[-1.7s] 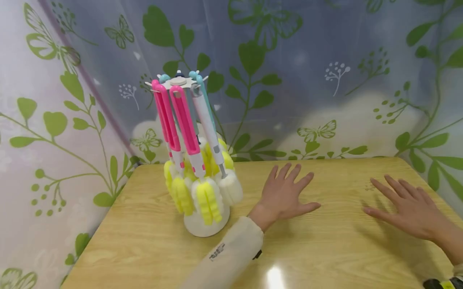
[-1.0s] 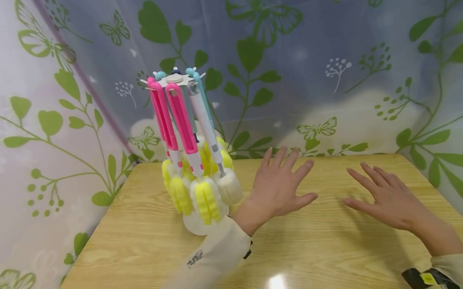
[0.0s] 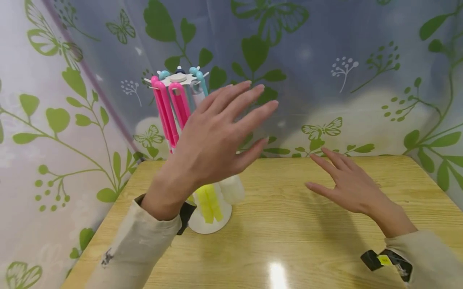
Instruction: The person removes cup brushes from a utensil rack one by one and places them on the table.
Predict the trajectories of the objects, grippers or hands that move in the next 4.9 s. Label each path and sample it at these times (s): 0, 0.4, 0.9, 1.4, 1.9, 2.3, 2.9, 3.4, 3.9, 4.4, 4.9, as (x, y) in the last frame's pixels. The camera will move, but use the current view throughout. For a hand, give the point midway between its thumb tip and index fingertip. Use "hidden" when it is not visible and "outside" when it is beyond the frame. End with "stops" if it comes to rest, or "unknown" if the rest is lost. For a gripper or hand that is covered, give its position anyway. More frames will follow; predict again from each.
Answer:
white-handled brush with white sponge: (218, 148) (218, 148) (218, 148) (218, 148) (218, 148) (218, 148) (214, 148) (216, 145) (246, 142) (261, 160) (258, 186)
left hand: (269, 124) (222, 90) (199, 87) (191, 90) (192, 91) (191, 90) (188, 91) stops
right hand: (307, 169) (295, 163) (288, 164) (281, 161) (254, 132) (220, 137) (211, 143) (211, 141) (242, 139) (257, 149) (255, 169)

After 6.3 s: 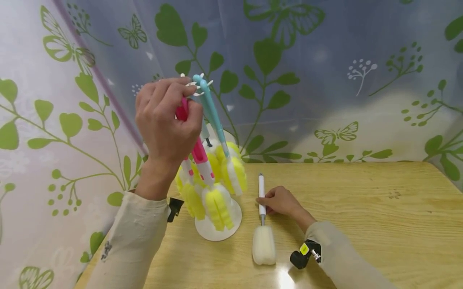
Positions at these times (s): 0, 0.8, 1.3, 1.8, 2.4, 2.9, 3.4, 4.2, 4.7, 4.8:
teal-handled brush with yellow sponge: (224, 144) (224, 144) (224, 144) (223, 145) (223, 148) (222, 150) (222, 151) (240, 145) (280, 162) (282, 168)
right hand: (259, 199) (264, 195) (263, 178) (246, 155) (225, 144) (220, 143) (221, 143) (239, 139) (276, 148) (278, 152)

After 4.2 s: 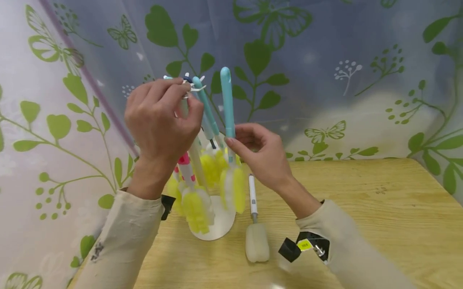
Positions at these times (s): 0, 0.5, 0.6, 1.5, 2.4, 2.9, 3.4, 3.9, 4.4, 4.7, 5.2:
teal-handled brush with yellow sponge: (231, 144) (271, 161) (274, 166) (278, 207) (276, 210) stops
right hand: (230, 138) (267, 147) (269, 151) (274, 189) (271, 193) (270, 194) (271, 193) (272, 179) (249, 156) (237, 144) (222, 138)

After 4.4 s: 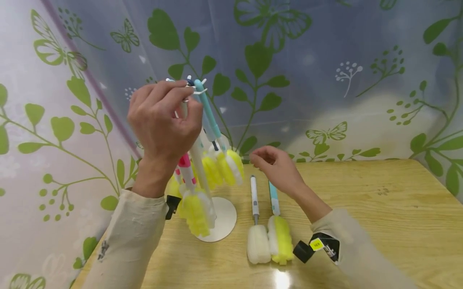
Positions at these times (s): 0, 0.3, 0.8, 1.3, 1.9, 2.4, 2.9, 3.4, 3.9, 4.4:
teal-handled brush with yellow sponge: (220, 139) (220, 139) (221, 142) (221, 142) (217, 145) (216, 147) (237, 145) (287, 160) (302, 187) (314, 197)
pale blue brush with white sponge: (213, 139) (214, 139) hidden hidden (215, 123) (217, 127) (222, 136) stops
left hand: (191, 96) (191, 98) (189, 98) (184, 98) (175, 100) (177, 99) (183, 99) stops
right hand: (250, 158) (238, 145) (223, 139) (220, 138) (215, 141) (214, 142) (237, 138) (283, 146) (297, 166) (308, 175)

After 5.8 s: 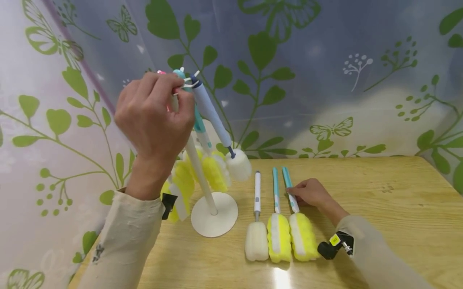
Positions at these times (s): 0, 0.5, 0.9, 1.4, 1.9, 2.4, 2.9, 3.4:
teal-handled brush with yellow sponge: (295, 210) (300, 213) (304, 221) stops
pale blue brush with white sponge: (223, 134) (223, 134) (226, 134) (223, 139) (221, 145) (222, 147) (221, 147) hidden
teal-handled brush with yellow sponge: (202, 134) (202, 134) (204, 133) (206, 136) (205, 138) (207, 143) stops
left hand: (179, 93) (181, 91) (181, 87) (174, 85) (170, 87) (171, 95) (180, 95) unknown
right hand: (286, 190) (292, 192) (296, 190) (284, 168) (245, 150) (224, 149) (222, 150) unknown

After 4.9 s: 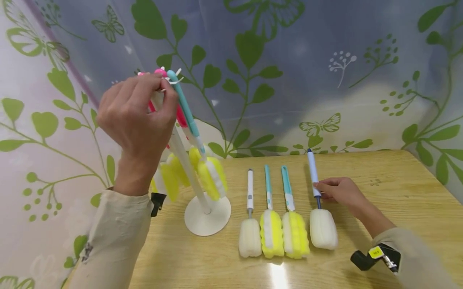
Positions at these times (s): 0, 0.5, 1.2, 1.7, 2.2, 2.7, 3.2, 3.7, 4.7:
pale blue brush with white sponge: (318, 197) (313, 206) stops
teal-handled brush with yellow sponge: (198, 139) (198, 139) (198, 139) (198, 139) (198, 139) (197, 140) (196, 143) (192, 146) (187, 148)
left hand: (163, 89) (162, 88) (162, 89) (161, 90) (161, 93) (164, 90) (160, 92) (152, 92) (149, 90)
right hand: (311, 182) (306, 193) (305, 195) (310, 179) (289, 166) (268, 163) (243, 158) (212, 146) (186, 145)

